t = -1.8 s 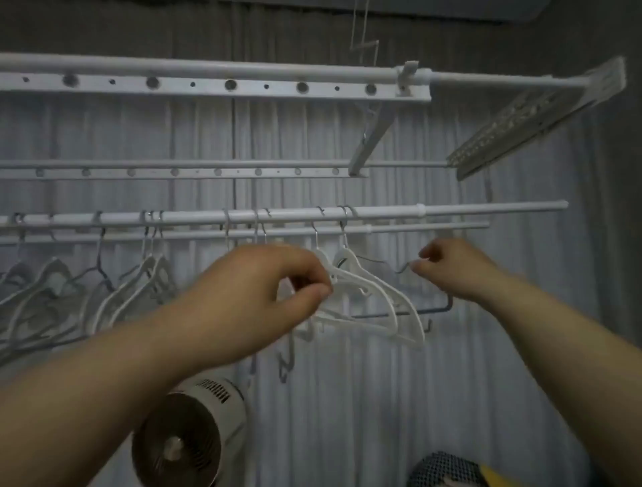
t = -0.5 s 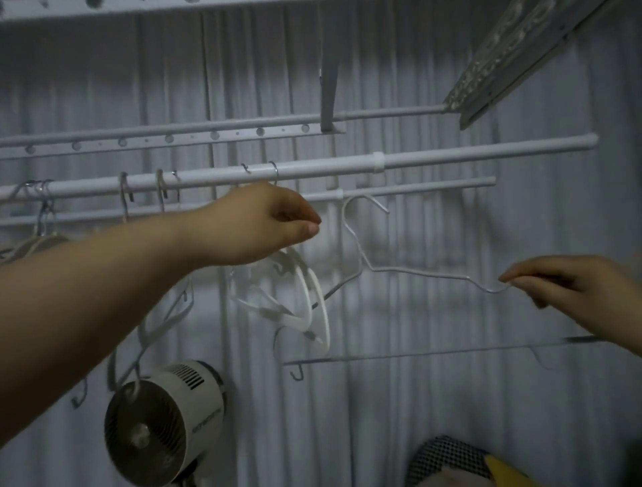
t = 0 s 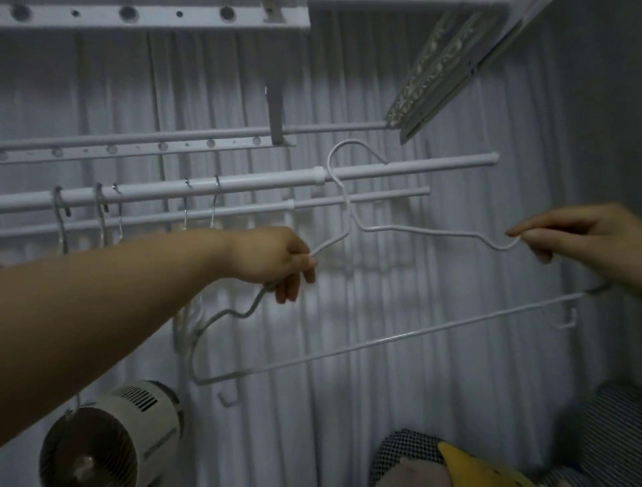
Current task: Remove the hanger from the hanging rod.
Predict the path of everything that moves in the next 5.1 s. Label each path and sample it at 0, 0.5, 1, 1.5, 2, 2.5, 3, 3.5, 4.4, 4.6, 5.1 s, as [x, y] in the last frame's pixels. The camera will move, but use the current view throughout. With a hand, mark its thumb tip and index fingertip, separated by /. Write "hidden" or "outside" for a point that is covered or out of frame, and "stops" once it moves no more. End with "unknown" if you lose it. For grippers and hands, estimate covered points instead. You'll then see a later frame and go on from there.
grey wire hanger: [386, 276] [284, 257] [215, 264] [239, 276] [250, 290] [234, 288] stops
white flat hanger with metal hook: [187, 306] [187, 306] [187, 306] [187, 306] [187, 306] [187, 306] [157, 270] [128, 316] hidden hidden outside
left hand: [317, 257]/[313, 285] [258, 209]/[272, 232] [224, 206]/[232, 222] [247, 229]/[256, 241] [263, 232]/[252, 260] [146, 272]/[132, 272] [114, 261]/[118, 286] [87, 311]/[78, 340] unknown
right hand: [495, 219]/[502, 236] [401, 215]/[391, 201] [308, 185]/[303, 157] [304, 195]/[295, 164] [302, 198]/[297, 165] [295, 198]/[296, 166] [297, 201]/[293, 169] [297, 206]/[295, 169] outside outside outside

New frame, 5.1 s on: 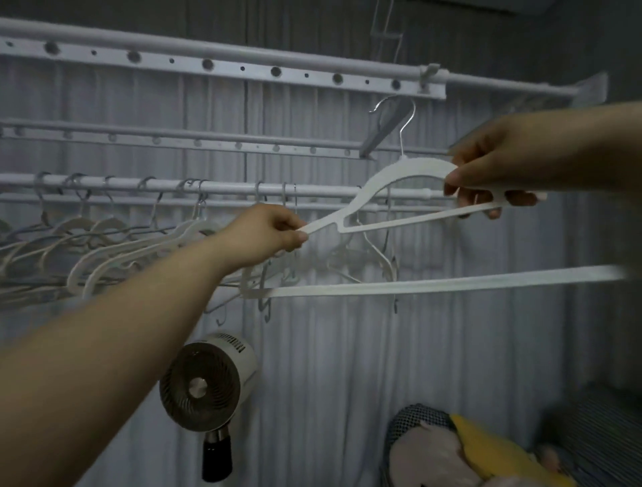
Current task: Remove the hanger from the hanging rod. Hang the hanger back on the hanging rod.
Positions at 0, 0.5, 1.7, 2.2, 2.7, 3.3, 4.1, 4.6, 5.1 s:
white flat hanger with metal hook: [406, 221] [415, 244] [351, 239] [336, 246] [346, 251] [358, 258] [373, 257] [320, 262] [320, 262]
white flat hanger with metal hook: [320, 246] [320, 246] [320, 246] [320, 246] [320, 246] [300, 261] [296, 279] [282, 303] [239, 298]
grey wire hanger: [276, 266] [276, 266] [294, 268] [281, 268] [281, 272] [279, 266] stops
left hand: [305, 233]/[311, 238] [310, 261]/[289, 251] [314, 271]/[300, 252] [279, 263]/[282, 251] [285, 245]/[282, 247] [300, 262]/[297, 275] [287, 270]/[283, 285] [211, 289]/[224, 303] [71, 292]/[87, 311]
right hand: [438, 180]/[445, 203] [437, 207]/[447, 225] [357, 217]/[356, 219] [343, 234]/[344, 229] [354, 238]/[357, 248] [359, 249]/[353, 240] [356, 253]/[352, 251] [327, 262]/[323, 247] [286, 269]/[282, 273]

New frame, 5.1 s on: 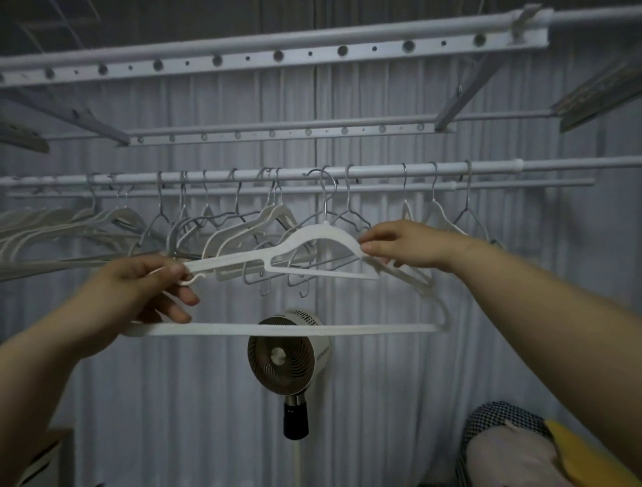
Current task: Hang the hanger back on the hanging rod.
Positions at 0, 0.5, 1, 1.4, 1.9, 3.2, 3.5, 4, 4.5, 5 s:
white flat hanger with metal hook: [311, 276] [340, 248] [467, 221] [494, 213] [471, 232] [400, 233] [404, 231] [396, 233] [395, 245] [392, 242]
grey wire hanger: [336, 251] [336, 251] [336, 251] [336, 251] [347, 247] [338, 250] [337, 247] [338, 245] [341, 248] [362, 257]
grey wire hanger: [296, 251] [296, 251] [296, 251] [296, 251] [317, 246] [314, 246] [313, 244] [316, 242] [319, 245] [317, 250]
left hand: [182, 265]/[193, 280] [209, 249]/[212, 259] [346, 261]/[318, 236] [376, 276]/[339, 254] [349, 260]/[340, 279] [323, 262]/[320, 249] [320, 261]/[317, 249] [322, 261]/[318, 247] [324, 266]/[318, 249] [294, 251]/[287, 244]
right hand: [355, 249]/[351, 253] [360, 210]/[366, 225] [479, 177]/[488, 198] [510, 165]/[520, 187] [473, 192]/[485, 207] [408, 211]/[413, 223] [411, 207]/[412, 207] [397, 220]/[396, 215] [394, 234]/[395, 241] [397, 207]/[405, 207]

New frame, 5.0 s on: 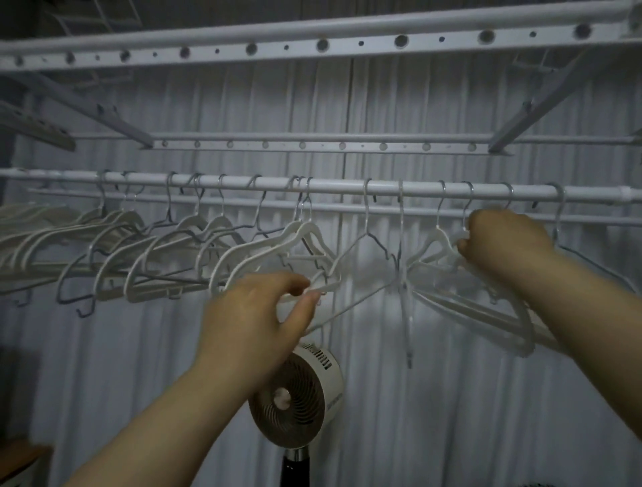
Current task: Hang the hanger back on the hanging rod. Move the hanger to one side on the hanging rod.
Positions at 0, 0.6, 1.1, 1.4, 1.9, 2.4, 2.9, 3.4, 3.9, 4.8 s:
grey wire hanger: [404, 296] [404, 296] [402, 288] [415, 287] [410, 281] [419, 288] stops
grey wire hanger: [351, 276] [351, 276] [351, 276] [387, 285] [392, 281] [410, 287] stops
white flat hanger with metal hook: [289, 261] [289, 261] [289, 261] [289, 261] [289, 261] [284, 264] [342, 269] [350, 275] [359, 278] [359, 278]
white flat hanger with metal hook: [274, 259] [274, 259] [274, 259] [274, 259] [274, 259] [274, 259] [274, 259] [274, 259] [276, 267] [314, 302]
grey wire hanger: hidden [224, 261] [240, 260] [248, 262] [240, 260] [246, 259] [256, 265] [263, 263] [235, 257] [245, 264]
left hand: [328, 287]/[315, 274] [219, 244]/[219, 220] [243, 263]/[254, 265] [256, 269]/[258, 280] [265, 263]/[262, 273] [282, 286]/[272, 296] [275, 289]/[273, 297] [273, 274]/[268, 273] [226, 256]/[237, 259] [235, 279]/[233, 259]
right hand: [465, 235]/[473, 235] [282, 229]/[290, 227] [370, 260]/[373, 254] [410, 259]/[408, 249] [399, 249]/[404, 238] [276, 254]/[276, 261] [345, 259]/[339, 259] [352, 241]/[365, 226] [267, 265]/[260, 274] [332, 308]/[315, 310]

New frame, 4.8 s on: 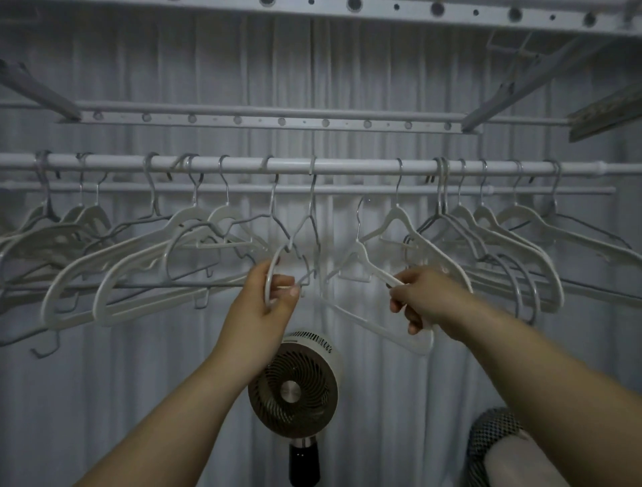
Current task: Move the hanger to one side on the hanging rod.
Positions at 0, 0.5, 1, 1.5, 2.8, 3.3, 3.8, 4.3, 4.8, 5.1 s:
white flat hanger with metal hook: [413, 251] [413, 251] [413, 251] [413, 251] [403, 255] [435, 259] [449, 254] [434, 242] stops
white flat hanger with metal hook: [373, 291] [437, 370] outside hidden [346, 241] [336, 249] [351, 253] [362, 253] stops
left hand: [295, 278]/[290, 256] [306, 376]/[321, 395] outside unknown
right hand: [394, 295]/[388, 299] [537, 375]/[564, 420] unknown

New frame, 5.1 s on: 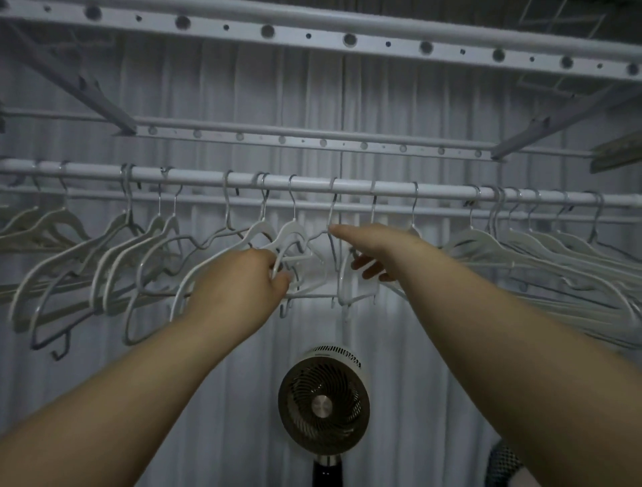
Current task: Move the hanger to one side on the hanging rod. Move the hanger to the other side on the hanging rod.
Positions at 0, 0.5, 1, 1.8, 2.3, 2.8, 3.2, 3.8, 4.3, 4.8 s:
white flat hanger with metal hook: [419, 276] [419, 276] [419, 276] [419, 276] [419, 276] [419, 276] [419, 276] [429, 274] [433, 274] [424, 272]
grey wire hanger: [359, 269] [394, 254] [386, 250] [409, 290] [533, 358] [579, 409] [366, 347] [321, 275] [340, 248] [323, 253]
left hand: [289, 263]/[280, 271] [283, 269]/[278, 277] [274, 275]/[267, 279] [292, 294]/[270, 310] [423, 397]/[405, 349] [470, 409]/[532, 464] [388, 312]/[398, 365] [329, 228]/[317, 230] [356, 208]/[349, 200] [351, 211]/[338, 205]
right hand: [328, 225]/[342, 248] [391, 238]/[388, 246] [383, 235]/[376, 238] [414, 276]/[409, 286] outside unknown

